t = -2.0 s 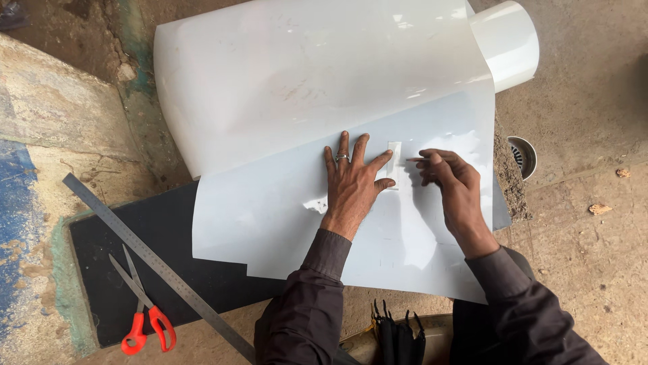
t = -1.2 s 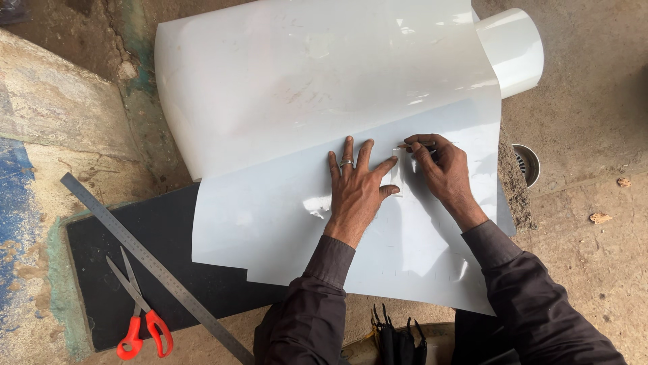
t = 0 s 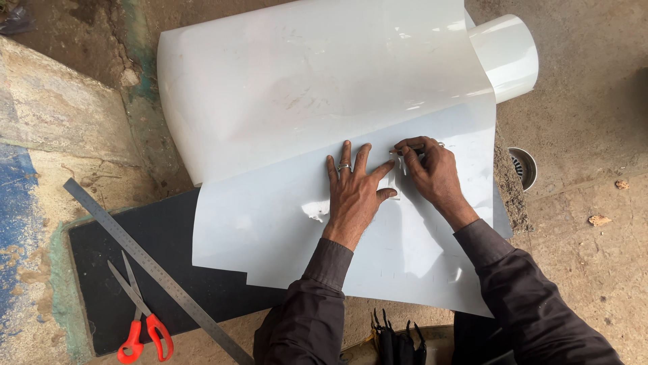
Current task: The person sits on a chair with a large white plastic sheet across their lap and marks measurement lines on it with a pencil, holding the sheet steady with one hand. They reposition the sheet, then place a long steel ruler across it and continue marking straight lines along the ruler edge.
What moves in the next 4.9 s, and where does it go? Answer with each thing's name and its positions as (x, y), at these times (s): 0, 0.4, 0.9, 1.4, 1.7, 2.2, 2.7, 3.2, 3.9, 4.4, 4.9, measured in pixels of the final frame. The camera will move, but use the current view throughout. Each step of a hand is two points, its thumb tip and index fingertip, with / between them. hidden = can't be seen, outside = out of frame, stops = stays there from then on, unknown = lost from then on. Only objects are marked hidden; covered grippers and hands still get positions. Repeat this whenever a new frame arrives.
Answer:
short pencil: (399, 152) (421, 151) (412, 167) (424, 161) stops
right hand: (407, 150)/(404, 149) (437, 151)/(431, 149) (427, 167)/(422, 163) (436, 162)/(429, 159) stops

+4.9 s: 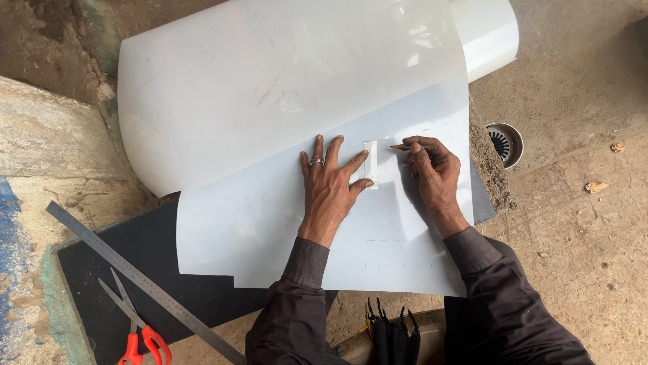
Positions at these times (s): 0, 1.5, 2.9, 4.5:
large white plastic sheet: (306, 142) (308, 145) (312, 127) (305, 135)
short pencil: (401, 147) (377, 164) hidden hidden
small white template strip: (371, 164) (374, 160) (370, 154) (289, 194)
left hand: (371, 185)/(366, 157) (375, 184)/(371, 156) (372, 172)/(367, 146) (271, 202)/(259, 197)
right hand: (412, 146)/(406, 143) (381, 167)/(378, 163) (467, 190)/(485, 176) unknown

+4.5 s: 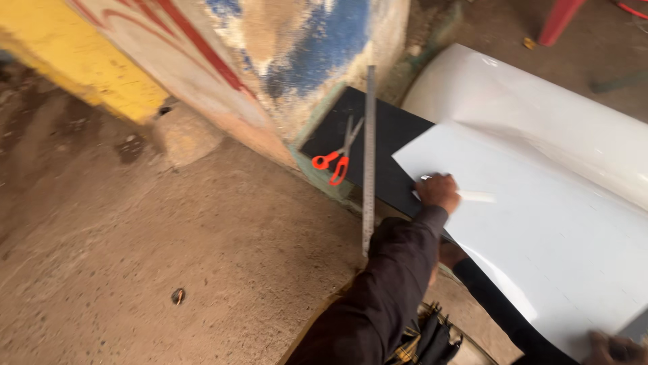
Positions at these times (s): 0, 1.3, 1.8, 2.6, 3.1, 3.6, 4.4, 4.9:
large white plastic sheet: (537, 177) (537, 186) (545, 190) (563, 200) (561, 195) (542, 187) (543, 189) (549, 187)
small white template strip: (476, 196) (399, 174) (323, 135) stops
left hand: (458, 188)/(452, 179) (391, 173)/(392, 170) (466, 227)/(467, 215) (630, 299)/(604, 291) (426, 162)/(409, 168) (357, 178)/(335, 179) (351, 167)/(334, 165) (357, 182)/(357, 190)

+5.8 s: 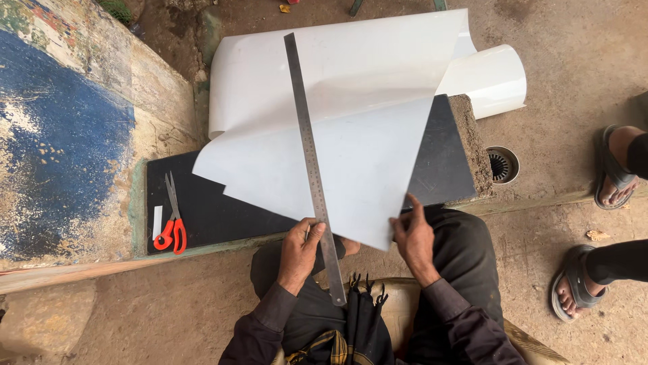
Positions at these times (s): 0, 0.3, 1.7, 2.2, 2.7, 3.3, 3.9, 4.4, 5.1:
large white plastic sheet: (334, 122) (344, 110) (338, 99) (332, 107) (334, 106) (333, 109) (330, 108) (332, 106) (332, 103)
long steel ruler: (314, 170) (321, 164) (385, 169) (381, 162) (371, 161) (393, 174) (386, 178) (389, 176) (395, 180)
left hand: (323, 224)/(326, 229) (326, 223)/(322, 225) (360, 213)/(357, 218) (344, 201)/(339, 208) (342, 199)/(335, 208) (375, 218)/(366, 229) (369, 222)/(359, 231) (383, 176)/(391, 139) (392, 171)/(419, 97)
right hand: (393, 212)/(412, 187) (428, 180)/(441, 160) (404, 185)/(423, 164) (382, 201)/(391, 181) (382, 197)/(388, 185) (407, 203)/(419, 181) (404, 207)/(409, 178) (404, 208)/(410, 182) (394, 136)/(395, 129)

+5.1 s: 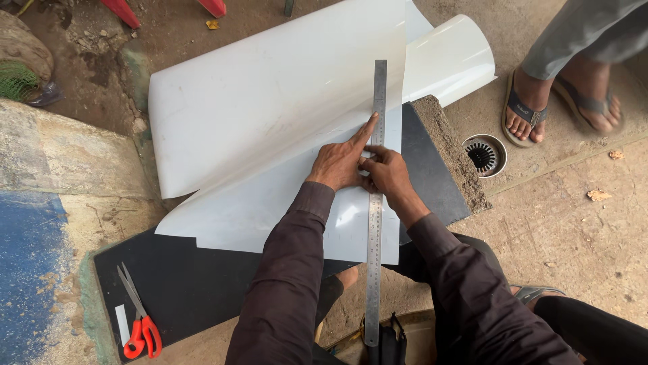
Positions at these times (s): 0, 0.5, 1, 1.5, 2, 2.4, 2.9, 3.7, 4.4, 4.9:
short pencil: hidden hidden hidden (392, 305) (388, 308) (387, 309) (388, 310) (387, 309) (386, 310) (380, 311)
left hand: (371, 190)/(379, 106) (372, 192)/(382, 106) (379, 200)/(381, 127) (379, 206)/(386, 128) (377, 208)/(386, 130) stops
right hand: (362, 155)/(362, 145) (358, 149)/(351, 150) (425, 238)/(423, 238) (374, 302)/(375, 307) (371, 305)/(372, 310) (371, 308)/(371, 311) stops

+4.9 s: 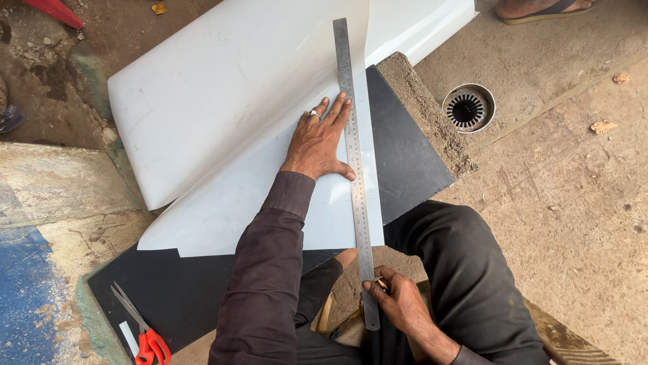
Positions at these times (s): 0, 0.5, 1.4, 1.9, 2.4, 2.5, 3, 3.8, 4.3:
large white plastic sheet: (251, 122) (251, 119) (251, 119) (252, 131) (238, 124) (238, 122) (251, 119) stops
short pencil: (382, 284) (393, 270) (401, 145) (400, 132) (407, 112) (407, 114) (371, 97) (369, 96) (374, 152)
long steel ruler: (356, 174) (356, 175) (363, 178) (364, 160) (359, 119) (360, 136) (365, 187) (364, 178) (363, 177)
left hand: (357, 186)/(354, 98) (356, 186)/(353, 98) (360, 183)/(357, 97) (363, 173)/(359, 89) (367, 168)/(366, 77) (366, 171)/(363, 77) (358, 176)/(355, 95) (361, 181)/(358, 98) (361, 181)/(358, 96)
right hand: (367, 286)/(370, 285) (373, 268)/(379, 256) (409, 152)/(403, 144) (410, 131)/(403, 122) (411, 86)/(397, 91) (418, 96)/(403, 98) (377, 83)/(375, 84) (368, 84)/(369, 85) (377, 143)/(378, 142)

